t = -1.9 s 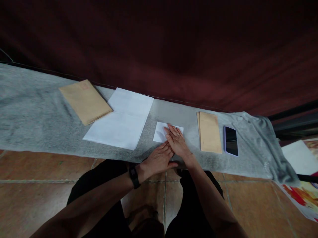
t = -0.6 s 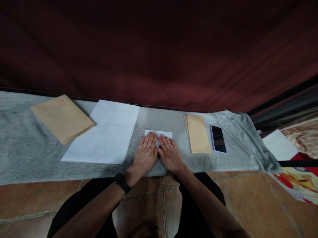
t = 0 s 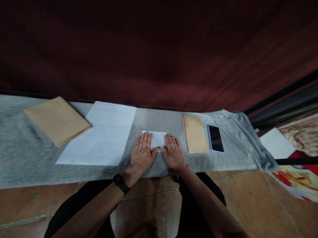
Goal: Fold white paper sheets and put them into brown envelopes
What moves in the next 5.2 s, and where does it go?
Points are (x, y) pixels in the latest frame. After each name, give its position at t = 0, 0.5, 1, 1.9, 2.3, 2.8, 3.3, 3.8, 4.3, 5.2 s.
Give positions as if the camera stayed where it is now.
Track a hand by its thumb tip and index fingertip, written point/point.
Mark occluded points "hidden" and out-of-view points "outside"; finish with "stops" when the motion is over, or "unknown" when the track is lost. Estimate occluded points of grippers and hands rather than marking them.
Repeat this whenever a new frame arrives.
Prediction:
left hand: (156, 148)/(150, 135) (157, 149)/(150, 135) (158, 154)/(158, 141) (156, 151)/(152, 138) (155, 152)/(153, 138) (153, 151)/(153, 139) (153, 145)/(147, 128) (147, 139)/(149, 128) (157, 148)/(158, 136) (160, 154)/(156, 138)
right hand: (162, 149)/(166, 136) (167, 145)/(170, 134) (160, 147)/(161, 136) (171, 140)/(174, 130) (162, 144)/(163, 133) (164, 139)/(165, 131) (166, 136)/(165, 136) (162, 147)/(161, 150) (166, 142)/(161, 138) (167, 144)/(168, 134)

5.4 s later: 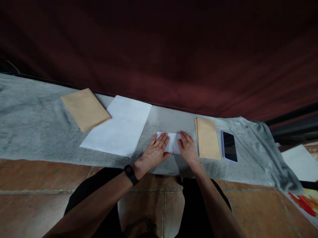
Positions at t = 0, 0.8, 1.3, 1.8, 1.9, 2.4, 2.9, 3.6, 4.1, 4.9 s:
left hand: (170, 154)/(169, 139) (172, 154)/(169, 138) (167, 153)/(165, 138) (164, 150)/(167, 139) (164, 151)/(168, 139) (166, 149)/(167, 138) (165, 155)/(165, 143) (164, 156)/(164, 143) (169, 158)/(171, 145) (169, 152)/(170, 139)
right hand: (179, 141)/(178, 133) (174, 144)/(177, 134) (176, 143)/(180, 134) (167, 148)/(169, 138) (166, 148)/(168, 138) (169, 146)/(172, 137) (173, 152)/(176, 142) (174, 153)/(178, 143) (174, 153)/(173, 143) (177, 149)/(177, 139)

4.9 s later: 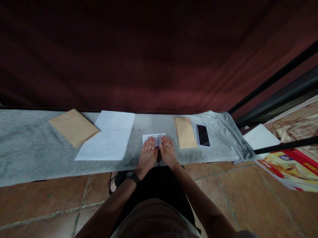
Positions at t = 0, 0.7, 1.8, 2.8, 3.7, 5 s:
left hand: (155, 150)/(154, 139) (151, 146)/(147, 137) (150, 157)/(146, 145) (147, 163)/(146, 151) (142, 150)/(143, 142) (154, 155)/(149, 144)
right hand: (161, 147)/(161, 139) (159, 143)/(161, 135) (164, 147)/(164, 139) (159, 156)/(153, 153) (155, 152)/(158, 142) (156, 155)/(155, 145)

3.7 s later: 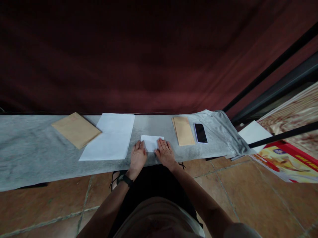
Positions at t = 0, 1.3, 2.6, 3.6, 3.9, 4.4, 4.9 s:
left hand: (143, 149)/(144, 142) (154, 153)/(150, 143) (151, 153)/(148, 143) (150, 151)/(149, 141) (149, 151)/(146, 142) (147, 155)/(147, 146) (155, 160)/(156, 150)
right hand: (156, 151)/(158, 141) (157, 153)/(155, 144) (157, 151)/(157, 142) (153, 149)/(154, 141) (161, 148)/(161, 140) (160, 142)/(158, 137) (158, 155)/(157, 147)

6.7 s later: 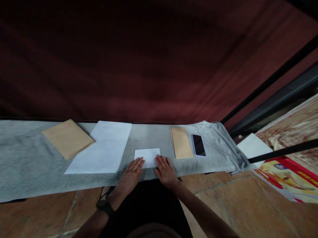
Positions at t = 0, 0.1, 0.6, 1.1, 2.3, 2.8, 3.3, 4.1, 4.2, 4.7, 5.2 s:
small folded white paper: (148, 158) (148, 158) (149, 160) (148, 161) (148, 160) (143, 167) (147, 158) stops
left hand: (141, 171)/(145, 163) (137, 171)/(144, 163) (138, 163)/(142, 162) (136, 158)/(136, 150) (142, 167)/(136, 155) (141, 165)/(148, 165) (138, 160)/(134, 162) (150, 166)/(147, 155) (151, 168)/(147, 156) (147, 172)/(147, 159) (146, 169)/(147, 158)
right hand: (156, 169)/(155, 159) (155, 170)/(154, 159) (158, 162)/(155, 161) (159, 152)/(158, 154) (156, 153)/(153, 151) (152, 157)/(153, 154) unknown

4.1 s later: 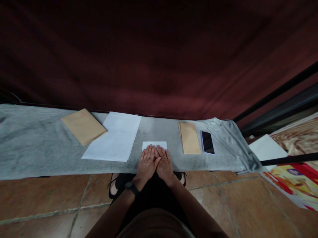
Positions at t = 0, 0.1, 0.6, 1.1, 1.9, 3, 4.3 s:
left hand: (158, 158)/(155, 147) (159, 160)/(155, 148) (155, 163)/(155, 151) (155, 160)/(156, 150) (149, 153)/(147, 143) (148, 158)/(148, 148) (144, 163)/(152, 157)
right hand: (155, 160)/(154, 149) (156, 160)/(156, 149) (157, 163)/(157, 152) (158, 164)/(157, 154) (155, 153)/(157, 144) (157, 156)/(159, 146) (168, 161)/(160, 156)

